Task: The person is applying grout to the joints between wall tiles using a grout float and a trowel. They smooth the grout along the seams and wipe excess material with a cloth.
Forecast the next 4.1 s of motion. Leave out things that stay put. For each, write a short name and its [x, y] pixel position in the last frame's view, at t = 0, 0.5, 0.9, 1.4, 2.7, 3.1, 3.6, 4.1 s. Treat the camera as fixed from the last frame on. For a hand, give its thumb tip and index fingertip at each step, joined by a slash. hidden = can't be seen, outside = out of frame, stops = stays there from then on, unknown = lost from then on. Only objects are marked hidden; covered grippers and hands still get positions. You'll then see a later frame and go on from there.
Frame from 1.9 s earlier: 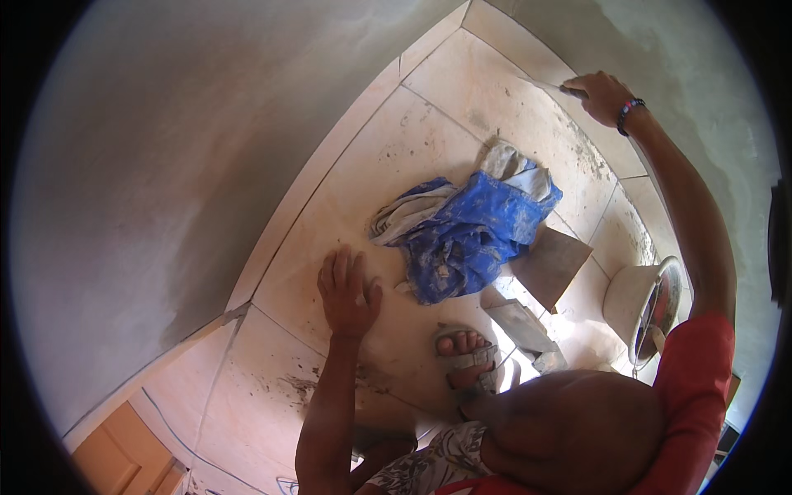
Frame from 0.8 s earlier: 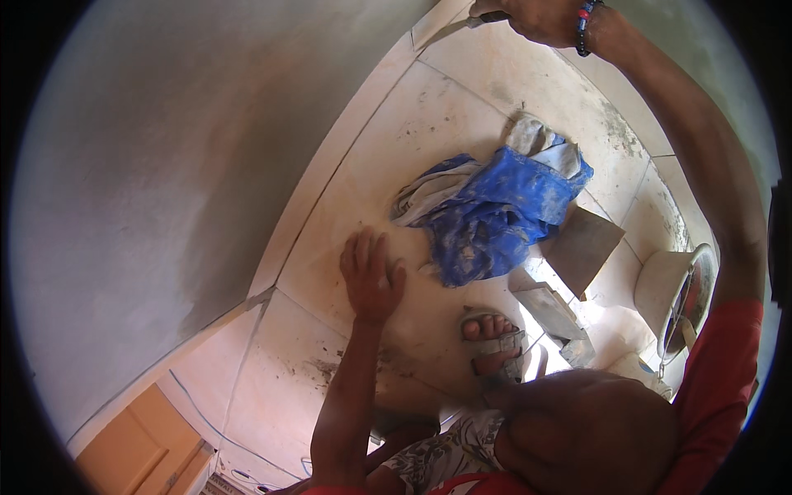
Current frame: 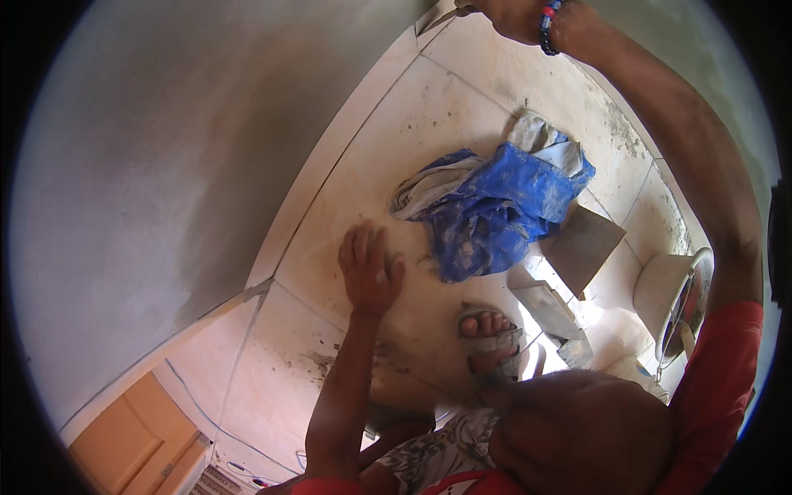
metal putty knife with dark handle: [454, 14] [438, 34] [485, 73] [421, 91] [426, 64] [429, 64] [430, 66] [430, 98]
right hand: [484, 5]/[485, 10] [471, 36]/[474, 36] [511, 71]/[504, 64] [428, 107]/[415, 99] [433, 72]/[425, 74] [440, 72]/[434, 76] [440, 75]/[434, 75] [427, 127]/[436, 106]

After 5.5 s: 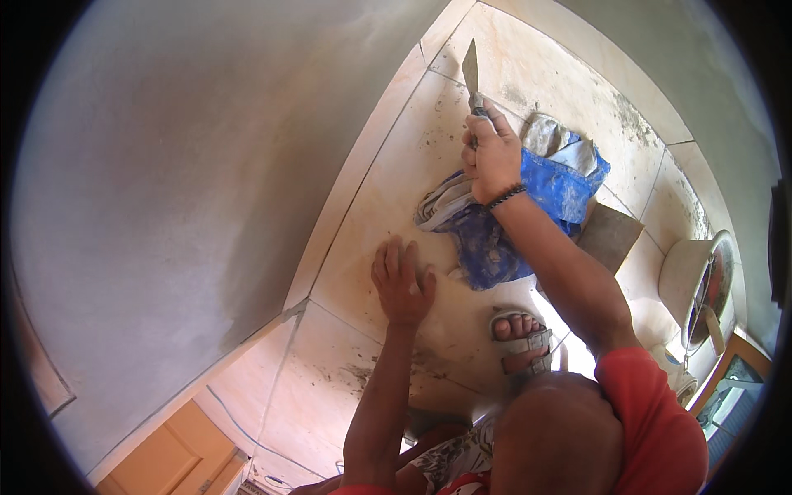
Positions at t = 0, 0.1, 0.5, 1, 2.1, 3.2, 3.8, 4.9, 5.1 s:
metal putty knife with dark handle: [475, 97] [489, 81] [490, 36] [505, 74] [553, 102] outside outside outside outside
left hand: [430, 268]/[411, 245] [430, 269]/[411, 246] [431, 270]/[414, 244] [430, 270]/[413, 247] [423, 268]/[410, 245] [417, 259]/[405, 246] [413, 263]/[402, 249] [413, 266]/[401, 253] [418, 258]/[407, 245]
right hand: [471, 120]/[478, 106] [487, 104]/[491, 88] [495, 47]/[490, 44] [532, 91]/[514, 72] [589, 115]/[573, 105] outside outside outside outside

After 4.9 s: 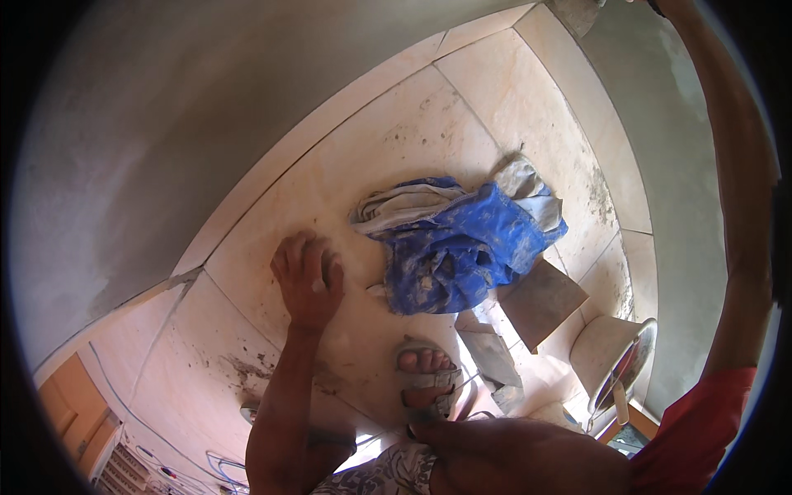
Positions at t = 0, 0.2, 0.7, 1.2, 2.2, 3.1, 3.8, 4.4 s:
metal putty knife with dark handle: [584, 10] [602, 11] [591, 2] [610, 69] [568, 37] [570, 40] [589, 88] [616, 115]
right hand: outside outside outside [643, 71]/[623, 46] [602, 75]/[577, 45] [598, 74]/[581, 47] [610, 108]/[593, 86] [632, 141]/[633, 122]

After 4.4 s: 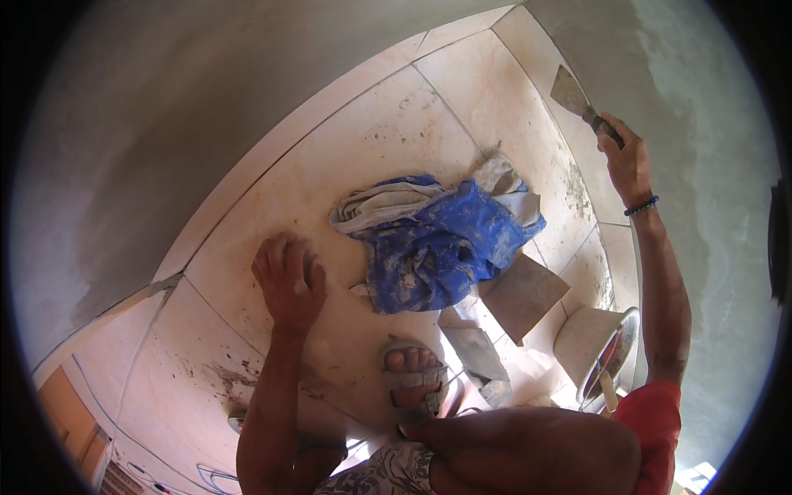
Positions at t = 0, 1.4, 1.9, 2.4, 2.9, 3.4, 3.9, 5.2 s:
metal putty knife with dark handle: [588, 113] [530, 155] [532, 169] [542, 152] [545, 98] [506, 97] [486, 108] [378, 234]
left hand: [313, 262]/[305, 244] [309, 261]/[299, 246] [282, 273]/[273, 259] [292, 281]/[293, 260] [306, 289]/[307, 255] [318, 288]/[306, 258] [321, 287]/[310, 258] [250, 299]/[243, 294]
right hand: [604, 137]/[605, 119] [556, 174]/[548, 151] [550, 191]/[543, 174] [563, 172]/[549, 157] [557, 117]/[544, 117] [519, 115]/[506, 114] [505, 122]/[492, 123] [413, 243]/[399, 215]

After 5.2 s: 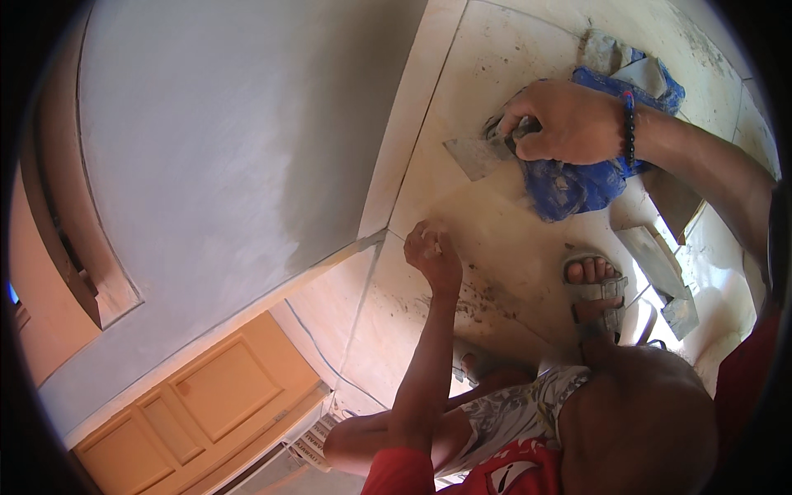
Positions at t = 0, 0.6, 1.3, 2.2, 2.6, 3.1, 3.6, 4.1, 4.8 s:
metal putty knife with dark handle: [497, 146] [419, 195] [431, 213] [441, 212] [442, 212] stops
left hand: [444, 235]/[438, 233] [431, 251]/[395, 246] [403, 252]/[365, 259] [376, 243]/[341, 252] [394, 233]/[356, 241] [383, 235]/[347, 247] [395, 234]/[356, 240] [383, 235]/[344, 244] [394, 232]/[355, 239]
right hand: [526, 144]/[514, 124] [451, 190]/[441, 185] [465, 204]/[451, 196] [478, 204]/[460, 194] [481, 205]/[463, 195] [483, 200]/[466, 189] stops

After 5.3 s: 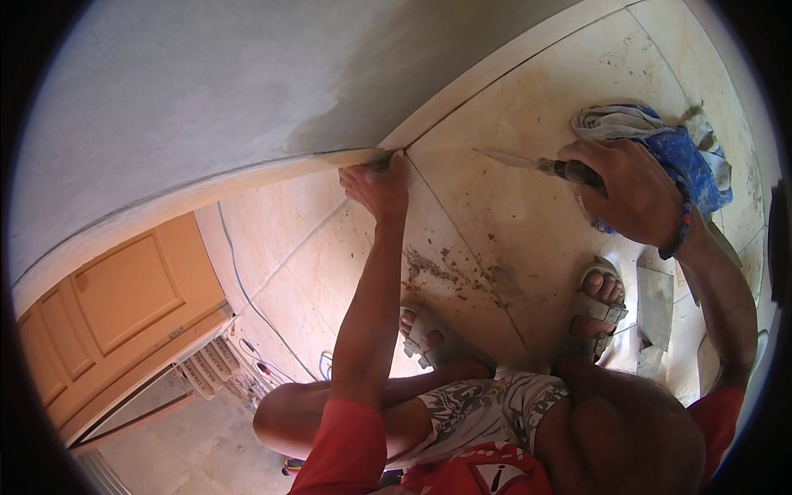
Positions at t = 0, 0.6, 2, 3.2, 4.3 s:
metal putty knife with dark handle: [541, 165] [541, 164] [475, 132] [462, 139] [467, 138]
left hand: [398, 157]/[355, 158] [394, 153]/[346, 159] [408, 178]/[354, 180] stops
right hand: [593, 184]/[575, 162] [593, 182]/[575, 160] [515, 147]/[497, 122] [501, 151]/[484, 128] [509, 152]/[490, 127]

